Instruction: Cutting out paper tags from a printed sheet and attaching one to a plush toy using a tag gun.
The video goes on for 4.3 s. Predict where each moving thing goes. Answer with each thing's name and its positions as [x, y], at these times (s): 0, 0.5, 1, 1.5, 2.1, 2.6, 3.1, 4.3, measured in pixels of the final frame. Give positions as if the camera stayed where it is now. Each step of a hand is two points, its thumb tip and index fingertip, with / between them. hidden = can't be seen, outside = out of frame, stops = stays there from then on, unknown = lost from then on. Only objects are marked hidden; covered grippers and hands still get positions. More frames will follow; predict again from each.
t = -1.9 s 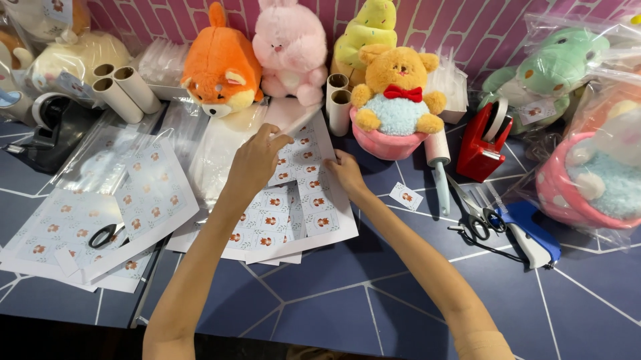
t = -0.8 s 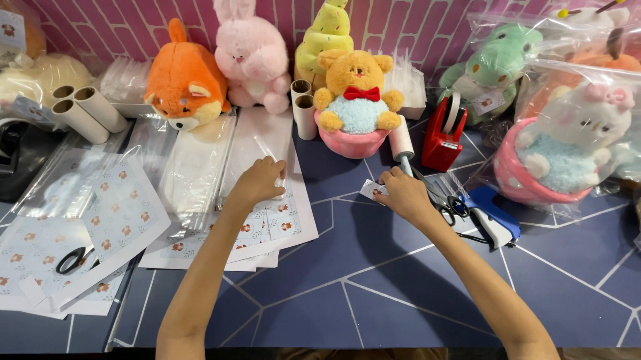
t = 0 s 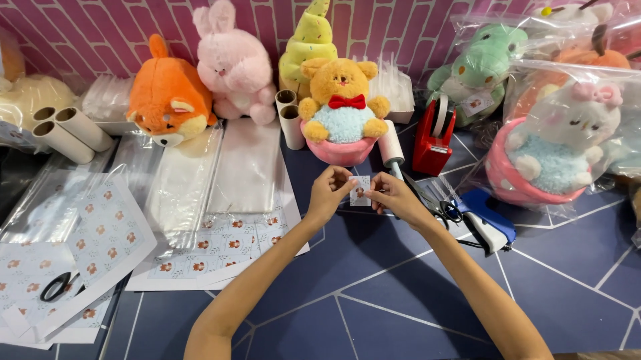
small printed paper tag: [361, 190] [356, 191] [355, 189] [354, 191] [354, 189] [350, 131] [355, 122] [359, 127]
blue and white tag gun: [487, 219] [487, 219] [487, 219] [488, 218] [507, 157] [441, 122] [415, 137] [413, 141]
left hand: [356, 181]/[350, 176] [352, 180]/[346, 174] [352, 179]/[349, 176] [350, 181]/[347, 179] [351, 180]/[347, 173] [342, 117]/[337, 114] [350, 107]/[344, 103] [355, 114]/[351, 106]
right hand: [367, 194]/[370, 192] [437, 189]/[433, 186] [494, 224]/[507, 207] [479, 234]/[502, 216] [499, 166]/[482, 162] [412, 135]/[408, 122] [372, 137]/[378, 130] [379, 144]/[376, 129]

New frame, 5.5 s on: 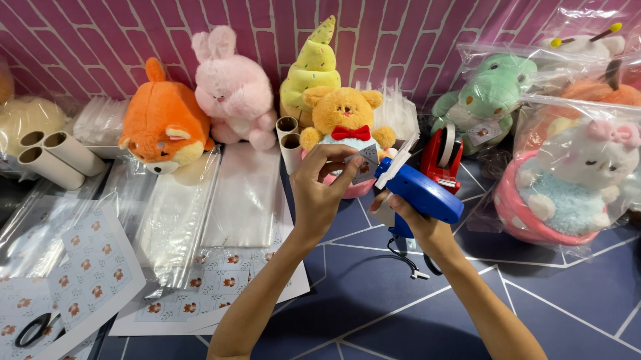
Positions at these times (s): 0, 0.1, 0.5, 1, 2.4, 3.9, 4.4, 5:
left hand: [363, 159]/[355, 153] [362, 159]/[355, 154] [361, 158]/[355, 153] [363, 159]/[356, 154] [358, 158]/[358, 152] [360, 158]/[362, 158] [371, 165]/[375, 165] [375, 169]/[385, 162]
right hand: [375, 200]/[378, 194] [374, 202]/[381, 194] [379, 194]/[377, 199] [386, 193]/[376, 201] [374, 190]/[376, 198] [371, 188]/[381, 206] [373, 186]/[372, 200] [380, 180]/[379, 199]

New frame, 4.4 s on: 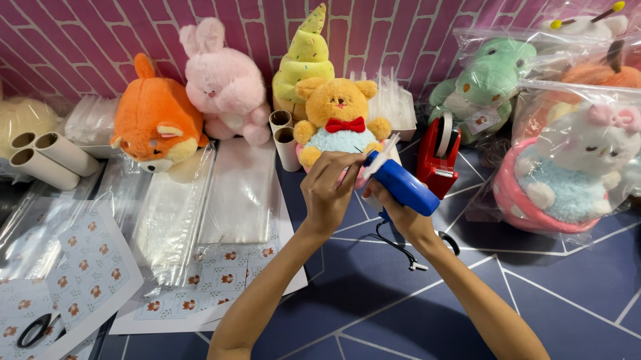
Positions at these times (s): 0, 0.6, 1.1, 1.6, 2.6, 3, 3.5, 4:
small printed paper tag: [360, 156] [368, 152] [410, 140] hidden hidden hidden hidden hidden
blue and white tag gun: [402, 185] [407, 181] [447, 157] [414, 160] [406, 194] [403, 196] [415, 183] [410, 127]
yellow bear plush with red bow in pink cup: [342, 131] [342, 131] [343, 142] [346, 151] [342, 186] [338, 186] [339, 178] [340, 177]
left hand: [363, 158]/[367, 158] [368, 162]/[378, 154] [331, 141]/[329, 128] [343, 184]/[316, 137] [345, 165]/[342, 114] [370, 140]/[351, 136] [362, 117]/[356, 128] [363, 125]/[359, 130]
right hand: [366, 180]/[366, 194] [372, 174]/[372, 193] [419, 149]/[405, 166] [379, 169]/[382, 160] [379, 202]/[386, 190] [374, 206]/[383, 192] [385, 189]/[387, 183] [375, 128]/[377, 127]

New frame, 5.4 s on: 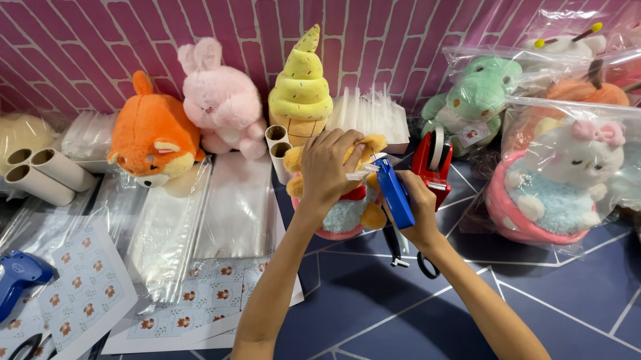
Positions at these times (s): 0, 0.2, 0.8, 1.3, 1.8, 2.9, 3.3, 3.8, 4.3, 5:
left hand: [367, 147]/[363, 143] [372, 149]/[368, 144] [371, 149]/[368, 145] [373, 150]/[376, 149] [374, 152]/[376, 146] [374, 153]/[383, 150] [371, 156]/[380, 151] [373, 158]/[382, 155] [377, 158]/[386, 154] [373, 151]/[381, 147]

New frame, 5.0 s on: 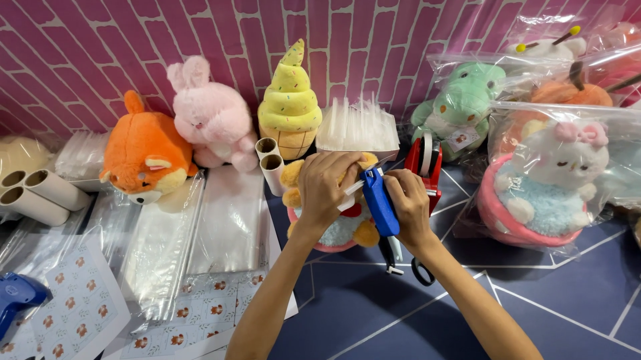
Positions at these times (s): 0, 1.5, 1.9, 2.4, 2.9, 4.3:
right hand: [362, 203]/[383, 179] [355, 213]/[379, 182] [361, 225]/[379, 184] [365, 226]/[382, 181] [364, 216]/[381, 183] [369, 200]/[383, 186]

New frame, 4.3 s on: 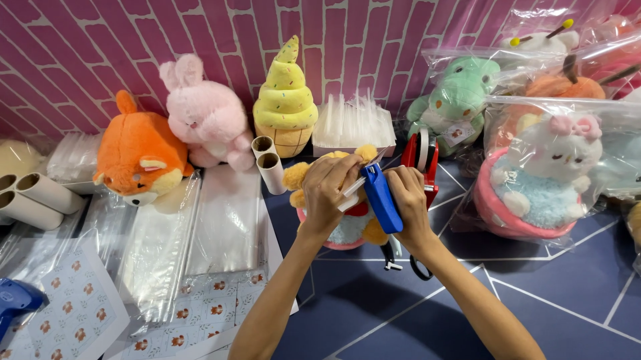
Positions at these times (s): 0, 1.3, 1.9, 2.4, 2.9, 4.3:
left hand: [357, 161]/[361, 160] [358, 161]/[358, 157] [360, 164]/[363, 160] [356, 168]/[373, 156] [360, 164]/[377, 151] [362, 174]/[374, 151]
right hand: [368, 197]/[381, 183] [369, 194]/[381, 181] [371, 200]/[383, 177] [372, 195]/[386, 180] [376, 186]/[388, 175] [377, 185]/[387, 175]

